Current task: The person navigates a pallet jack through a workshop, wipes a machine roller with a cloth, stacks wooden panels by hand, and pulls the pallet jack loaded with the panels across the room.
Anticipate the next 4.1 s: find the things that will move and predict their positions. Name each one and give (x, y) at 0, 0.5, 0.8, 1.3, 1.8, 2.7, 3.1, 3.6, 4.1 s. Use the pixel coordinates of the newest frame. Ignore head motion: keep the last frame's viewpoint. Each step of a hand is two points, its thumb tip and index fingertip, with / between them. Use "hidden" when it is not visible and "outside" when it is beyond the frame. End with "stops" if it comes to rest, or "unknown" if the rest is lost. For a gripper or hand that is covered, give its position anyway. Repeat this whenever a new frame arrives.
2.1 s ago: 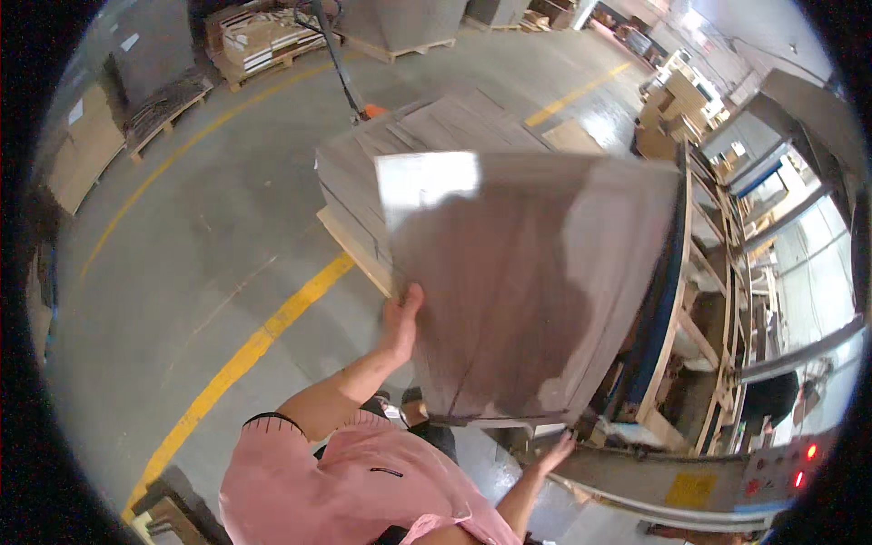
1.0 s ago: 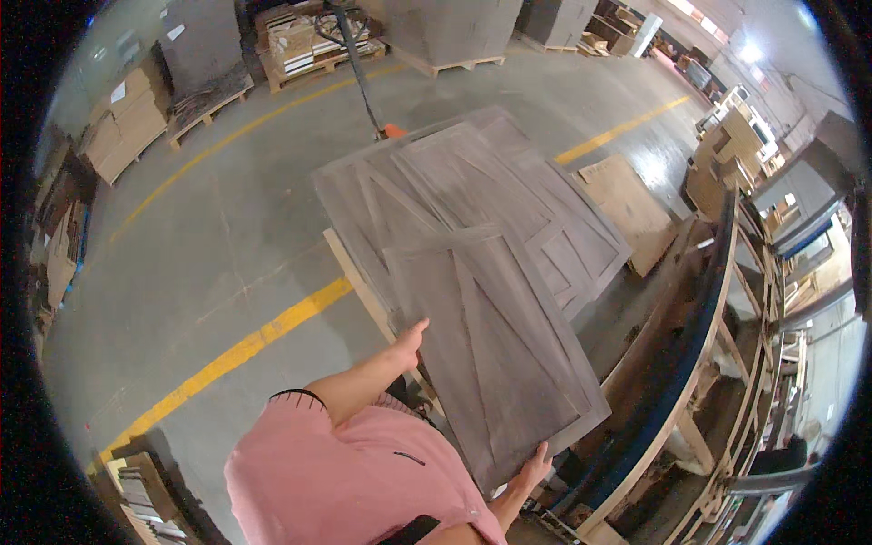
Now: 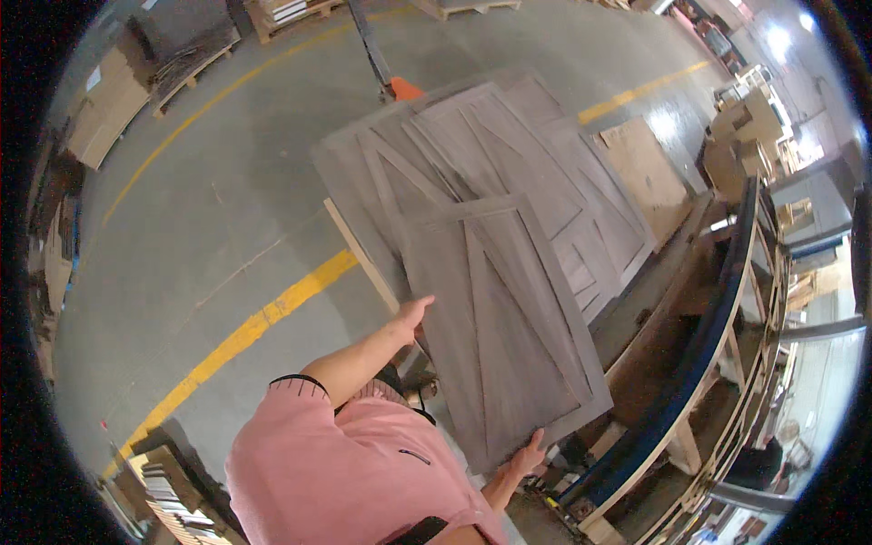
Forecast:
grey-brown wooden door panel: (501, 327) (486, 338) (506, 369) (511, 512) outside outside outside outside outside
left hand: (433, 297)/(437, 305) (418, 306)/(423, 315) (415, 324)/(437, 333) (516, 412)/(533, 386) outside outside outside outside outside
right hand: (540, 429)/(543, 434) (525, 443)/(528, 441) (501, 495)/(499, 495) outside outside outside outside/(404, 542) outside outside

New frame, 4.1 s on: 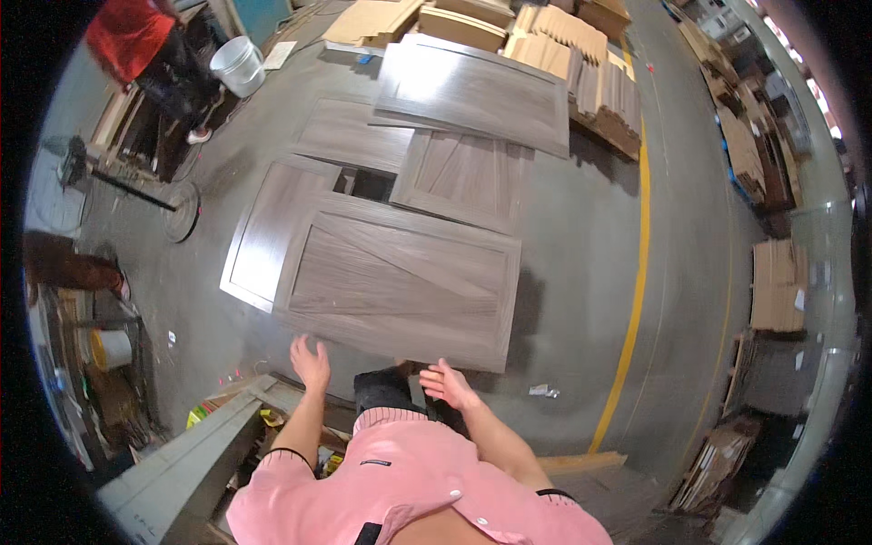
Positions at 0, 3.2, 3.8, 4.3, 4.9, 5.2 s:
orange pallet jack: (632, 515) (632, 515) (654, 509) (666, 510) (680, 503) (679, 498)
left hand: (319, 345)/(304, 336) (714, 394)/(713, 393) (714, 413)/(713, 409) (719, 444)/(718, 442) (721, 487)/(717, 490) (721, 477)/(719, 475)
right hand: (445, 357)/(433, 365) (677, 471)/(672, 471) (717, 506)/(712, 511) (717, 502)/(709, 510) (729, 474)/(724, 471) (732, 464)/(728, 461)

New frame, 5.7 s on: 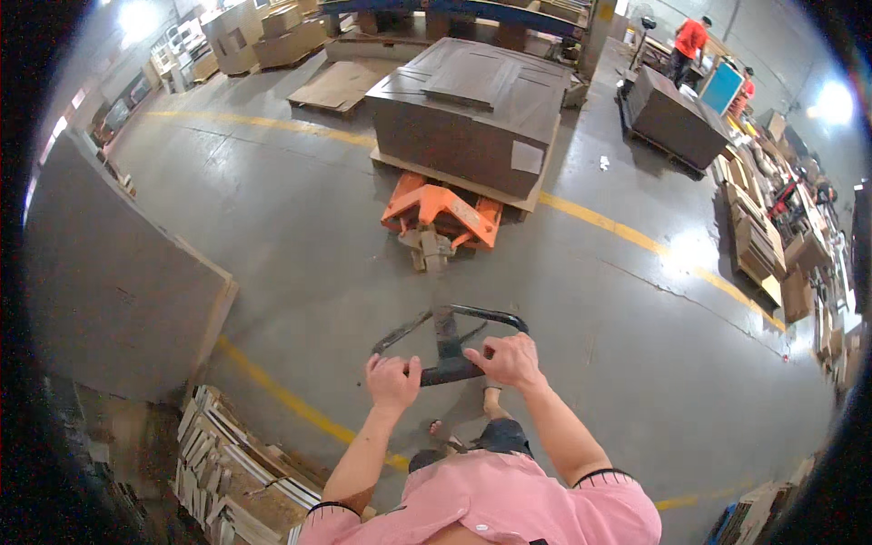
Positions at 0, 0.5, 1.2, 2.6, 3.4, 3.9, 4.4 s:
orange pallet jack: (436, 222) (429, 218) (417, 187) (422, 156) (397, 187) (419, 189) (404, 184)
left hand: (414, 361)/(408, 372) (408, 341)/(404, 347) (412, 399)/(402, 387) (386, 176)/(382, 188) (405, 383)/(398, 377) (402, 398)/(398, 397) (371, 310)/(371, 300)
right hand: (469, 355)/(489, 358) (471, 325)/(489, 331) (467, 382)/(468, 376) (429, 151)/(438, 156) (421, 333)/(431, 328) (449, 402)/(455, 384) (416, 311)/(433, 296)

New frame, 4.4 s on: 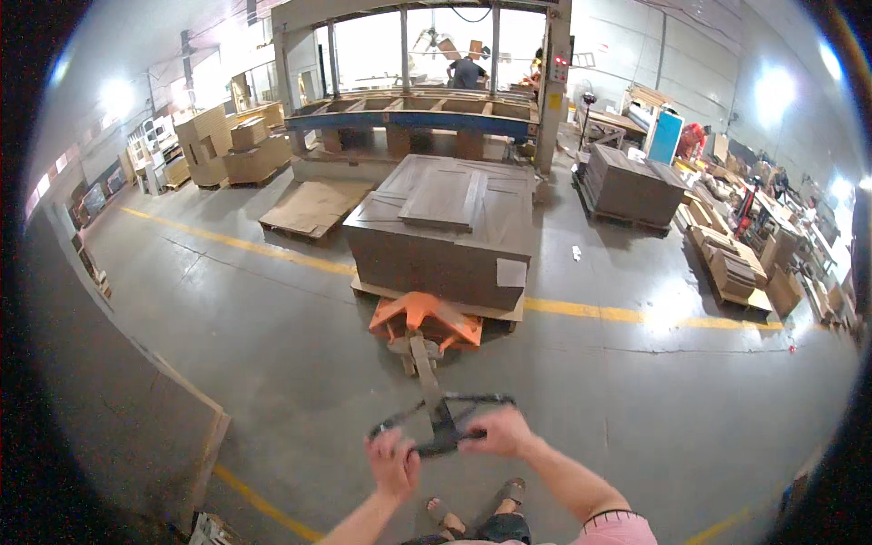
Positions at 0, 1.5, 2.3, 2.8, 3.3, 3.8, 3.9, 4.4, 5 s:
orange pallet jack: (420, 327) (428, 324) (414, 322) (415, 313) (441, 317) (448, 309) (444, 316) (453, 323) (458, 326)
stack of grey-brown panels on a wooden pallet: (443, 225) (443, 225) (443, 225) (443, 225) (443, 225) (443, 225) (443, 225) (482, 233) (488, 234)
left hand: (413, 454)/(410, 445) (436, 543)/(424, 526) (443, 502)/(433, 489) (401, 358)/(396, 359) (426, 436)/(412, 449) (454, 464)/(446, 475) (464, 465)/(456, 477) (475, 454)/(464, 459) (488, 461)/(474, 464)
right hand: (463, 449)/(472, 431) (501, 529)/(503, 524) (470, 476)/(487, 482) (451, 330)/(459, 336) (474, 427)/(476, 430) (493, 453)/(507, 453) (503, 456)/(514, 454) (511, 434)/(510, 432) (522, 444)/(519, 440)

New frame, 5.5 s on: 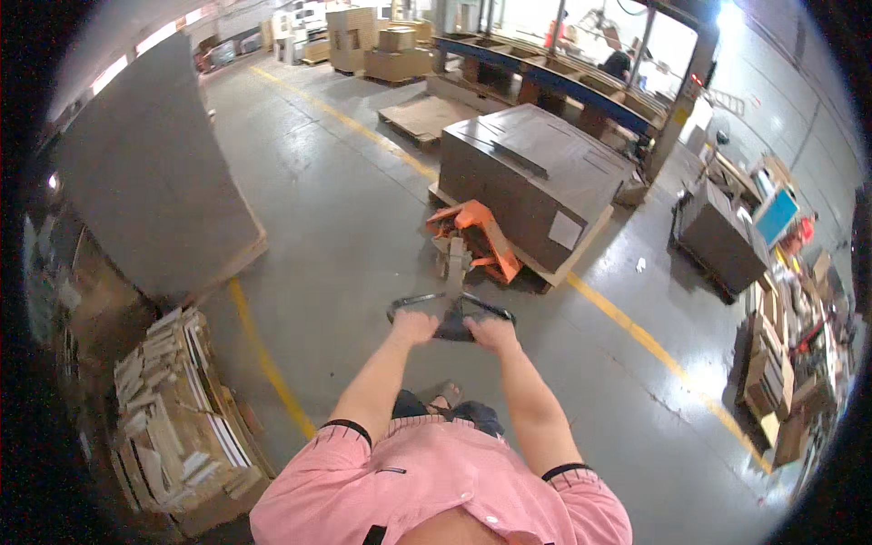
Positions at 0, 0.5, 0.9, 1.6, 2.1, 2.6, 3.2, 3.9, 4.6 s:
orange pallet jack: (466, 241) (465, 268) (467, 292) (521, 359) (569, 426) (659, 482) (653, 481) (660, 503) (676, 530)
stack of grey-brown panels on a wooden pallet: (529, 180) (534, 206) (536, 223) (595, 273) (643, 330) (722, 386) (714, 384) (722, 418) (737, 461)
left hand: (436, 318)/(424, 325) (439, 358)/(430, 366) (443, 394)/(434, 400) (508, 472)/(493, 479) (564, 520)/(546, 525) (639, 493)/(604, 508) (651, 535)/(629, 544) outside outside
right hand: (476, 325)/(473, 320) (475, 359)/(492, 367) (482, 392)/(495, 398) (546, 462)/(554, 460) (596, 505)/(604, 496) (678, 479)/(666, 471) (661, 516)/(656, 508) (665, 534)/(660, 527) outside/(676, 540)

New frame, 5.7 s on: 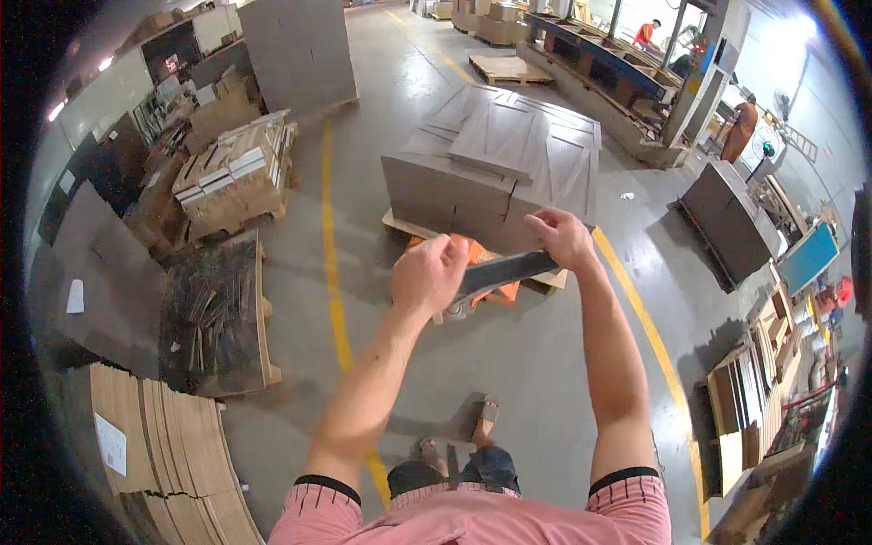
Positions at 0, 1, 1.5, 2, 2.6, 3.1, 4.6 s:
orange pallet jack: (466, 272) (454, 422) (448, 408) (416, 526) (433, 451) (405, 532) (412, 279)
stack of grey-brown panels on a wooden pallet: (497, 166) (498, 311) (487, 300) (449, 477) (472, 353) (428, 471) (433, 155)
left hand: (465, 247)/(452, 261) (457, 541)/(433, 534) outside outside outside outside (504, 184)/(494, 194)
right hand: (531, 221)/(536, 229) (495, 522)/(507, 516) outside outside outside outside (585, 248)/(585, 277)

